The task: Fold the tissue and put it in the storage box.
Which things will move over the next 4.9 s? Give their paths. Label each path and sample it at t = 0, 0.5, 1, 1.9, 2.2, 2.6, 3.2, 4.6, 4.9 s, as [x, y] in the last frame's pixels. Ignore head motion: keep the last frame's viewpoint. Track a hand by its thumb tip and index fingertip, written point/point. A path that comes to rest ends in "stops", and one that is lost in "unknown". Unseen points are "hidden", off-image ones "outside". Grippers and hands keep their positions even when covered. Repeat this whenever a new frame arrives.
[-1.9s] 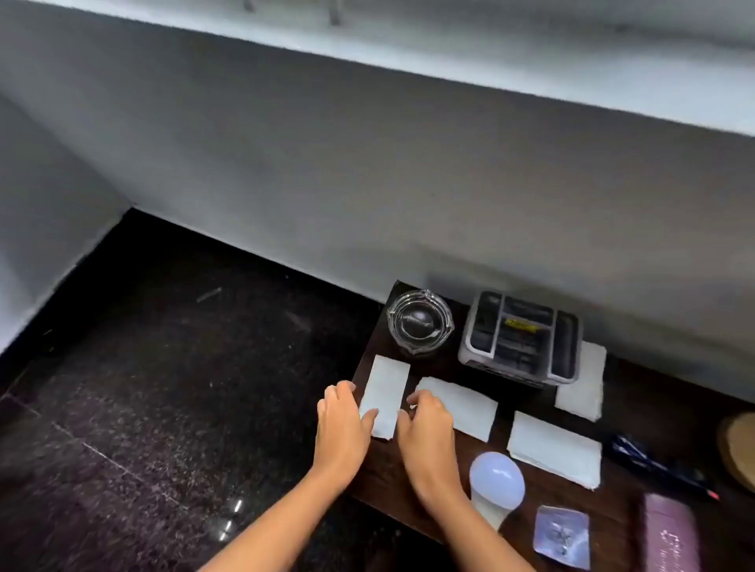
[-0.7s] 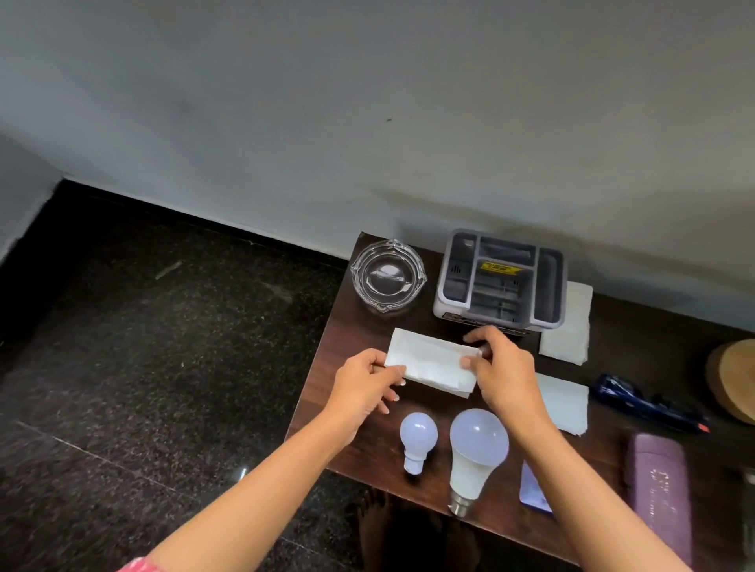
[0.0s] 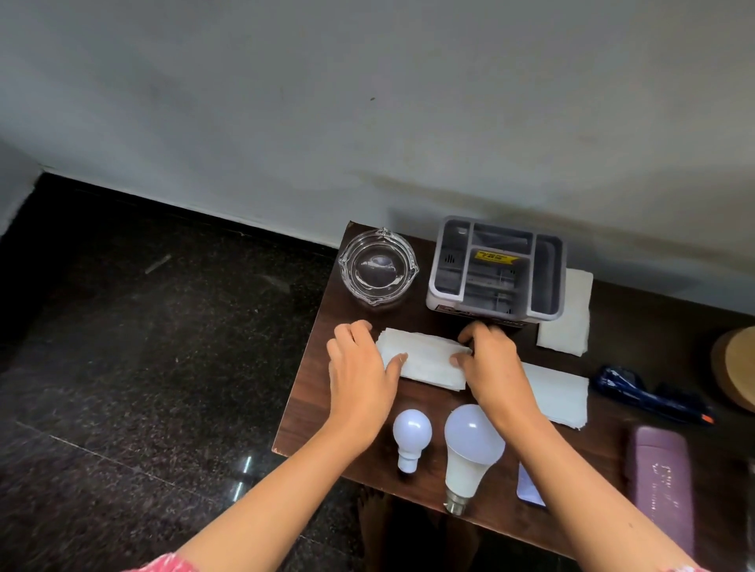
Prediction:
white folded tissue: [423, 357] [423, 357] [476, 275] [520, 215] [518, 220] [522, 245] [508, 235] stops
white folded tissue: hidden [423, 361] [478, 266] [525, 209] [520, 214] [525, 240] [509, 232] [508, 238] [508, 238]
white folded tissue: [570, 314] [570, 314] [570, 314] [570, 314] [570, 314] [570, 314] [570, 314] [610, 309] [590, 388]
left hand: [401, 350]/[370, 323] [392, 341]/[395, 328] [463, 285]/[465, 252] [492, 210]/[501, 196] [481, 221]/[497, 202] [481, 241]/[505, 216] [494, 233]/[491, 211] [529, 380]/[522, 351] [531, 362]/[533, 348]
right hand: [458, 352]/[462, 336] [441, 350]/[441, 308] [494, 283]/[483, 270] [540, 222]/[534, 207] [539, 229]/[530, 213] [537, 257]/[524, 232] [531, 243]/[523, 225] [608, 322]/[607, 305] [621, 390]/[584, 370]

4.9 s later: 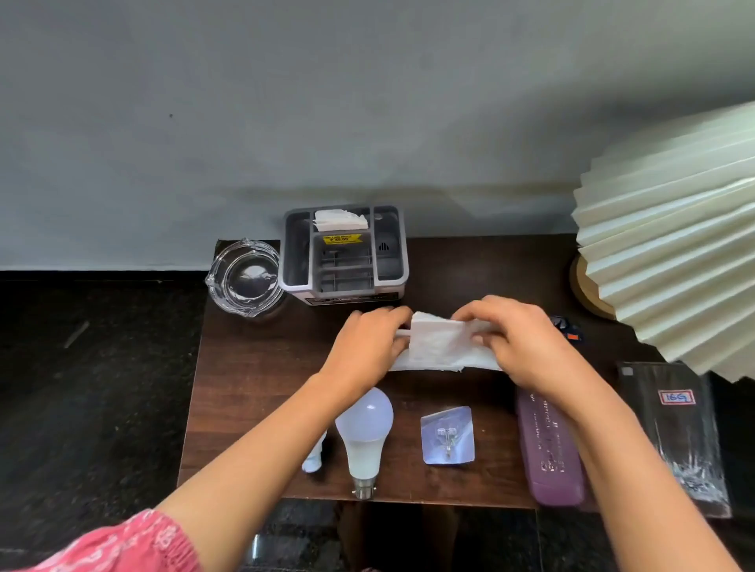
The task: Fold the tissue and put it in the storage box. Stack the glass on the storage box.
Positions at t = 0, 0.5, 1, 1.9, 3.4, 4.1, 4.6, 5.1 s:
white folded tissue: [436, 357] [427, 363] [418, 359] [362, 270] [344, 268] [340, 299] stops
white folded tissue: [446, 339] [428, 357] [418, 354] [360, 265] [343, 264] [340, 295] stops
clear drinking glass: [675, 430] [675, 430] [675, 430] [675, 430] [675, 430] [675, 430] [675, 430] [627, 400]
left hand: [408, 329]/[410, 316] [412, 332]/[432, 335] [415, 320]/[431, 333] [313, 254]/[327, 238] [319, 271]/[319, 250] [396, 295]/[390, 258] [590, 382]/[584, 351] [695, 411]/[638, 373]
right hand: [480, 332]/[447, 323] [440, 340]/[427, 338] [430, 333]/[425, 334] [386, 274]/[377, 259] [369, 261]/[371, 240] [440, 272]/[424, 257] [611, 367]/[588, 341] [686, 403]/[725, 392]

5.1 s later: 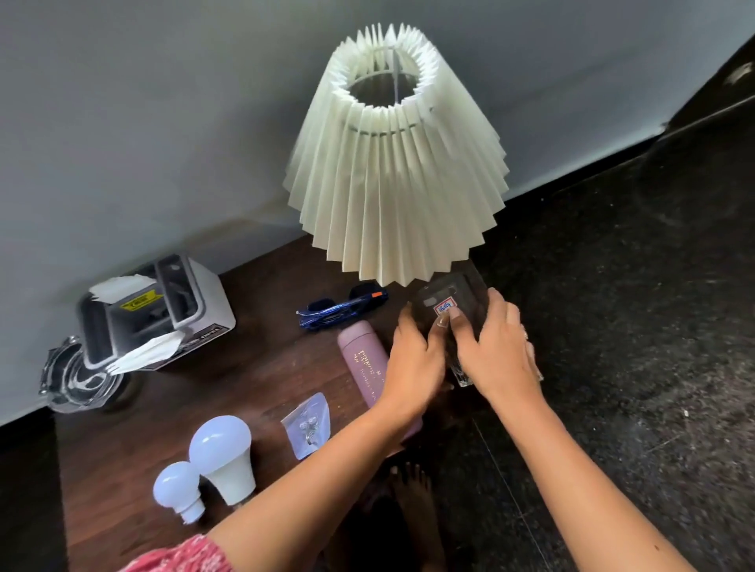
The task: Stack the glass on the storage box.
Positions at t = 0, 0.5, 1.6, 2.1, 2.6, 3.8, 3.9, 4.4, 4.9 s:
clear drinking glass: [454, 324] [451, 327] [187, 374] [42, 399] [36, 371] stops
left hand: [453, 312]/[428, 301] [449, 313]/[422, 293] [127, 386]/[89, 333] [17, 434]/outside [22, 413]/outside [36, 400]/outside [38, 400]/outside [56, 416]/outside [116, 531]/[83, 515]
right hand: [452, 308]/[490, 286] [449, 313]/[477, 296] [165, 366]/[202, 322] outside/[23, 362] [20, 413]/[30, 348] [27, 402]/[34, 339] [28, 404]/[30, 338] [29, 412]/[7, 353] [87, 452]/[70, 407]

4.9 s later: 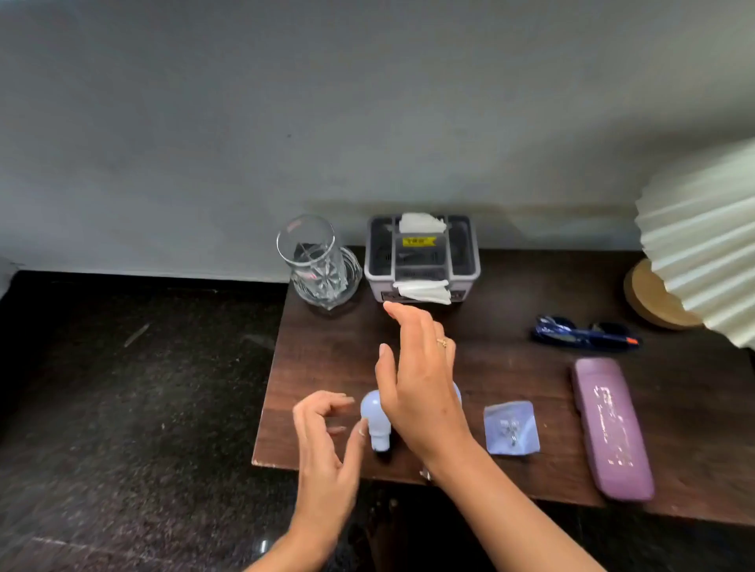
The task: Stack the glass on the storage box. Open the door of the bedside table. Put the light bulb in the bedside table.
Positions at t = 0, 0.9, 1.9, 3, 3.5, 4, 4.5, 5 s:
dark wooden cabinet door: hidden [395, 513] outside outside outside [289, 530] stops
dark wooden cabinet door: hidden [602, 521] outside outside outside [733, 521] hidden hidden
left hand: [369, 424]/[354, 396] [477, 515]/[462, 496] outside outside unknown
right hand: [384, 347]/[380, 302] [499, 516]/[512, 482] outside outside unknown

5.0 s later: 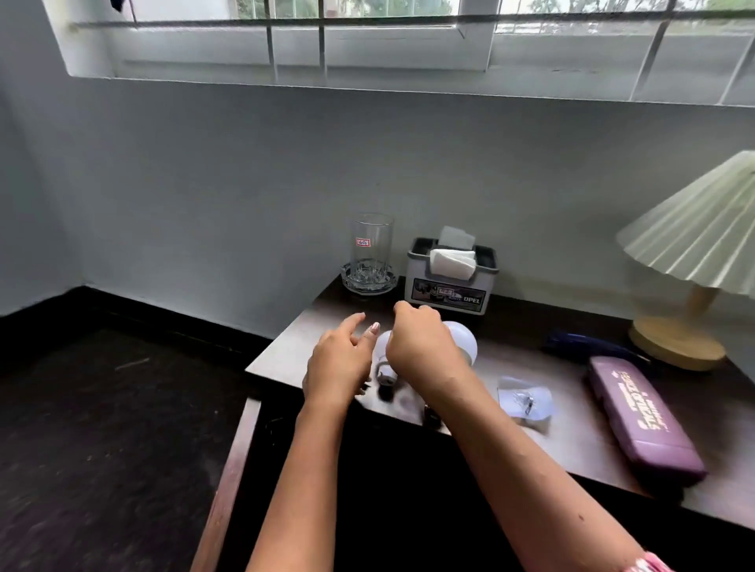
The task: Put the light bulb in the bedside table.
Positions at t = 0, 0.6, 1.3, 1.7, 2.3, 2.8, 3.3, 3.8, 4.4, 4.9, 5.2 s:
small white light bulb: [385, 357] [374, 346] [388, 503] [384, 453] [384, 438] [393, 442] stops
large white light bulb: [458, 350] [458, 350] [458, 350] [458, 350] [458, 350] [458, 350] [458, 350] [444, 361] [457, 421] [420, 543] [440, 472]
left hand: [381, 323]/[372, 314] [368, 325]/[387, 327] [380, 490]/[383, 471] [376, 435]/[375, 426] [369, 423]/[368, 411] [364, 426]/[362, 415] [376, 388]/[362, 381] [433, 316]/[424, 305] [467, 377]/[463, 367] [433, 517]/[421, 483] [436, 458]/[428, 438]
right hand: [396, 328]/[398, 318] [375, 316]/[379, 317] [373, 508]/[382, 475] [388, 450]/[392, 422] [390, 434]/[389, 416] [404, 436]/[400, 411] [416, 473]/[402, 460] [465, 326]/[479, 315] [468, 390]/[475, 342] [416, 535]/[414, 478] [434, 474]/[456, 443]

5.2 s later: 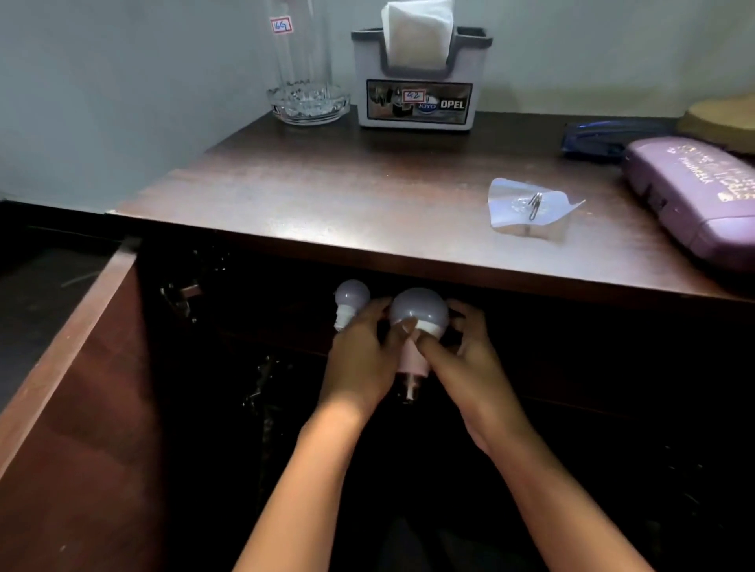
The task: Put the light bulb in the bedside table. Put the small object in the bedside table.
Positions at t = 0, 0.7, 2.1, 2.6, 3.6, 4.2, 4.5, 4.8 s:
large white light bulb: [416, 334] [419, 308] hidden hidden [399, 314] [399, 314] hidden hidden
clear adhesive wall hook: [530, 204] [530, 204] [525, 212] [560, 268] [488, 337] [488, 327] hidden hidden
left hand: [409, 316]/[400, 297] [404, 287]/[391, 306] [510, 183]/[499, 183] [554, 228]/[531, 226] [459, 330]/[469, 312] [474, 337]/[484, 325] [530, 247]/[520, 309] [600, 153]/[581, 124]
right hand: [407, 333]/[436, 297] [411, 297]/[417, 303] [568, 149]/[580, 111] [577, 285]/[585, 227] [511, 341]/[499, 316] [490, 380]/[509, 403] [704, 112]/[746, 108] [646, 200]/[706, 128]

